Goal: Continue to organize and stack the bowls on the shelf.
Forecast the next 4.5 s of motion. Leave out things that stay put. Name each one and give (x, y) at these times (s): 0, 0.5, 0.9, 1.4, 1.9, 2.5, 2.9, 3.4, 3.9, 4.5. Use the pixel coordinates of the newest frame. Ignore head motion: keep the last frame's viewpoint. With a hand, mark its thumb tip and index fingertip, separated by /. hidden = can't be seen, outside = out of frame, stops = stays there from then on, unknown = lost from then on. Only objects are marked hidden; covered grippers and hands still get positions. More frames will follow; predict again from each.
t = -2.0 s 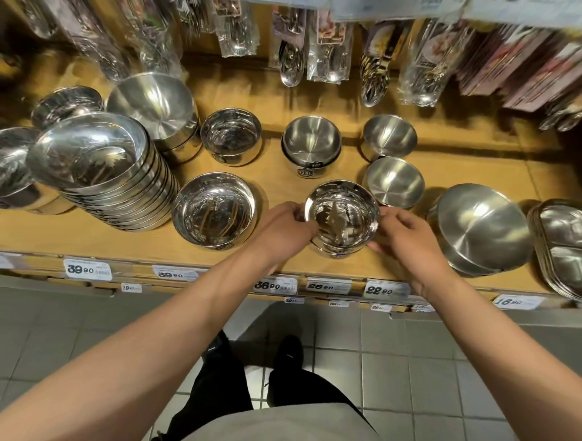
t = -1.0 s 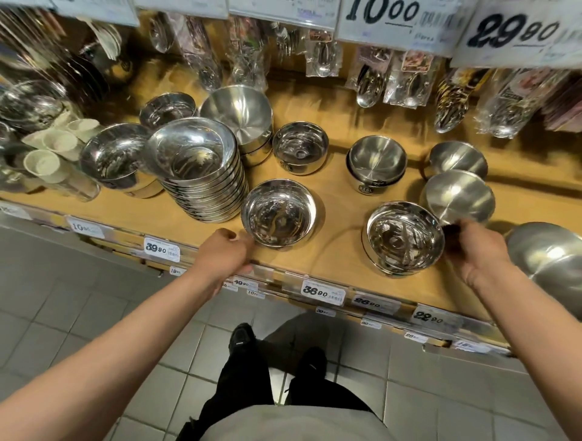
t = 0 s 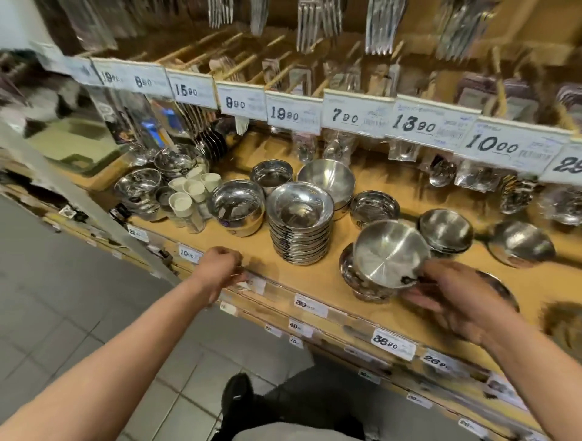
small brushed steel bowl: (391, 255) (275, 261) (246, 269) (238, 250) (243, 237) stops
large polished steel bowl: (236, 203) (236, 203) (237, 204) (187, 177) (164, 182) (195, 183) (268, 195) (383, 248) (381, 250) (377, 260)
left hand: (239, 260)/(241, 260) (219, 213)/(223, 221) (221, 219)/(224, 221) (166, 194)/(171, 199) (142, 198)/(144, 197) (169, 200)/(174, 198) (239, 212)/(248, 211) (351, 238)/(352, 251) (354, 251)/(357, 252) (359, 270)/(352, 264)
right hand: (410, 268)/(407, 268) (286, 278)/(285, 272) (253, 286)/(259, 279) (240, 262)/(244, 261) (243, 249)/(253, 251) (234, 239)/(234, 240) (291, 207)/(305, 205) (413, 263)/(409, 252) (407, 257)/(404, 250) (404, 259)/(398, 263)

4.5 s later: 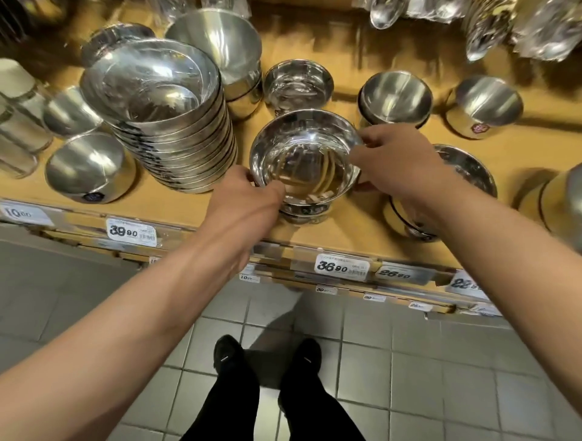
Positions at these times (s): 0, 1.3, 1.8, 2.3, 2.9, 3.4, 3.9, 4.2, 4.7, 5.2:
large polished steel bowl: (306, 160) (309, 156) (308, 156) (308, 155) (303, 156) (301, 155) (301, 155) (308, 147) stops
left hand: (280, 181)/(271, 175) (295, 180)/(275, 156) (276, 167)/(266, 155) (272, 166)/(262, 152) (264, 162)/(261, 149) (264, 165)/(259, 154) (263, 162)/(259, 149) (239, 131)/(230, 119) (218, 119)/(228, 120) (321, 113)/(332, 96)
right hand: (343, 149)/(337, 158) (346, 151)/(349, 160) (341, 157)/(349, 154) (339, 168)/(346, 159) (335, 169)/(336, 164) (334, 162)/(332, 156) (334, 164)/(333, 155) (368, 153)/(382, 143) (450, 177)/(418, 203) outside/(573, 184)

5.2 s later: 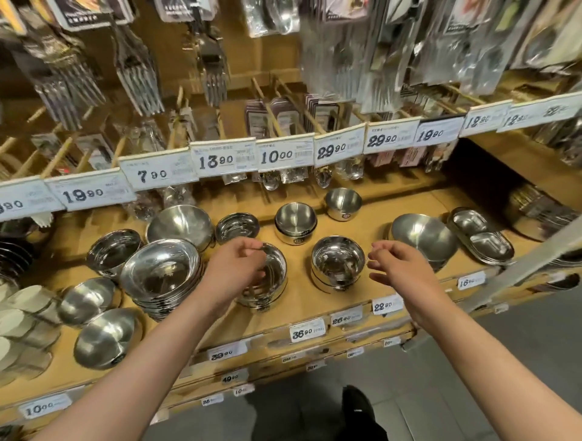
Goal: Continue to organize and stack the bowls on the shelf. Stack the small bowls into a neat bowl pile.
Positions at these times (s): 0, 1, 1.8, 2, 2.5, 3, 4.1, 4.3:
small brushed steel bowl: (343, 204) (345, 202) (370, 198) (367, 199) (360, 200) (322, 223) (51, 298) (52, 307)
small brushed steel bowl: (296, 219) (296, 219) (298, 219) (298, 220) (289, 217) (238, 263) (44, 351) (58, 347)
left hand: (261, 256)/(263, 247) (297, 227)/(298, 223) (285, 231)/(285, 233) (288, 225)/(284, 229) (282, 234)/(273, 227) (229, 292)/(218, 280) (38, 374)/(33, 363) (60, 354)/(54, 353)
right hand: (374, 250)/(367, 249) (354, 213)/(354, 210) (382, 208)/(379, 207) (377, 207)/(375, 209) (371, 202)/(366, 206) (336, 220)/(332, 226) (84, 298)/(81, 297) (81, 313)/(87, 311)

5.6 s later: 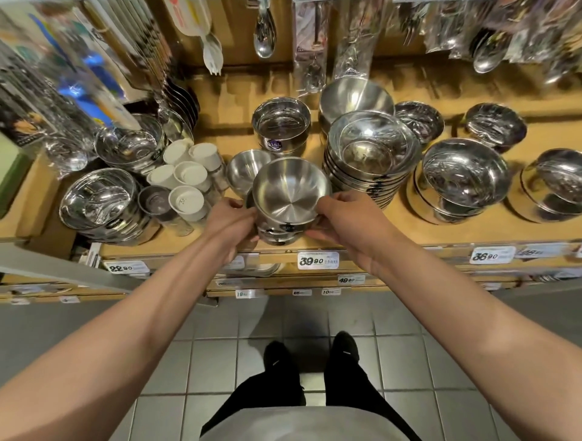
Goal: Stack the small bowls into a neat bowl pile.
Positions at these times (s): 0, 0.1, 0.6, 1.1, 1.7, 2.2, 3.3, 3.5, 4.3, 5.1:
small brushed steel bowl: (291, 192) (288, 193) (289, 187) (287, 187) (281, 188) (274, 193) (275, 204) stops
small brushed steel bowl: (246, 170) (246, 170) (246, 170) (246, 170) (246, 170) (246, 170) (246, 170) (246, 170) (254, 167) (245, 149)
left hand: (262, 216)/(251, 212) (261, 213)/(249, 209) (262, 216)/(252, 204) (254, 223)/(251, 214) (241, 177)/(247, 195) (248, 197)/(248, 193) (234, 186)/(253, 203) (235, 200)/(245, 208) (262, 187)/(262, 190) (242, 170)/(244, 164)
right hand: (311, 207)/(308, 211) (311, 209)/(307, 212) (308, 202)/(305, 206) (306, 204)/(304, 205) (301, 198)/(304, 198) (301, 197)/(298, 204) (304, 192)/(294, 204) (303, 189)/(294, 201) (305, 201)/(311, 201) (304, 204)/(305, 208)

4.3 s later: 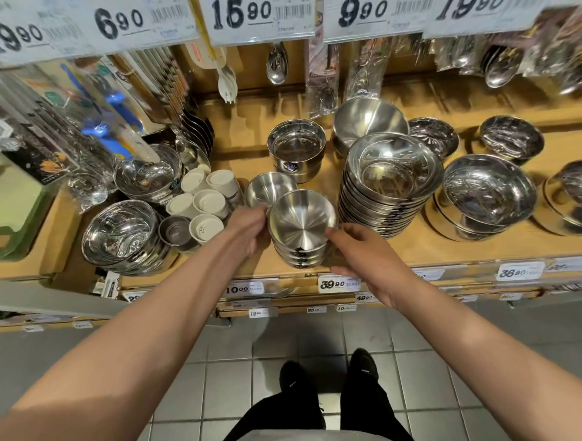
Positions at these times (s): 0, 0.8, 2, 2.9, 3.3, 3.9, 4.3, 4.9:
small brushed steel bowl: (303, 261) (303, 261) (303, 261) (303, 261) (303, 261) (296, 257) (292, 237) (295, 231)
small brushed steel bowl: (302, 221) (302, 221) (302, 221) (302, 221) (302, 221) (294, 238) (289, 222) (293, 214)
small brushed steel bowl: (302, 254) (302, 254) (302, 254) (302, 254) (302, 254) (295, 248) (290, 231) (295, 223)
small brushed steel bowl: (270, 190) (262, 174) (292, 194) (294, 206) (294, 208) (293, 205) (286, 184) (283, 185)
left hand: (280, 211)/(280, 214) (260, 196)/(262, 190) (267, 211)/(270, 205) (256, 207)/(255, 218) (256, 211)/(257, 221) (255, 204)/(273, 203) (250, 190)/(269, 193) (233, 171)/(251, 171)
right hand: (326, 225)/(330, 224) (325, 229)/(325, 231) (321, 203)/(320, 198) (317, 213)/(316, 214) (318, 213)/(314, 215) (325, 207)/(311, 210) (314, 190)/(299, 190) (343, 183)/(332, 202)

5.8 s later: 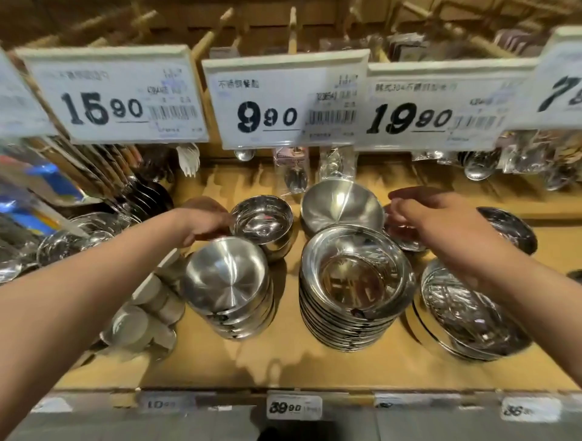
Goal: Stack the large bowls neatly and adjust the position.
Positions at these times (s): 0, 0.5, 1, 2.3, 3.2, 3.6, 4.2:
medium polished steel bowl: (262, 221) (241, 204) (217, 188) (279, 211) (469, 282) (547, 295) outside
large brushed steel bowl: (342, 206) (342, 206) (342, 206) (457, 189) outside outside outside
left hand: (239, 216)/(233, 223) (211, 202)/(208, 207) (178, 178)/(180, 193) (216, 222)/(227, 233) (379, 267)/(394, 290) (467, 286)/(472, 295) outside
right hand: (391, 201)/(384, 211) (395, 201)/(384, 204) (384, 214)/(388, 225) (488, 206)/(498, 213) outside outside outside

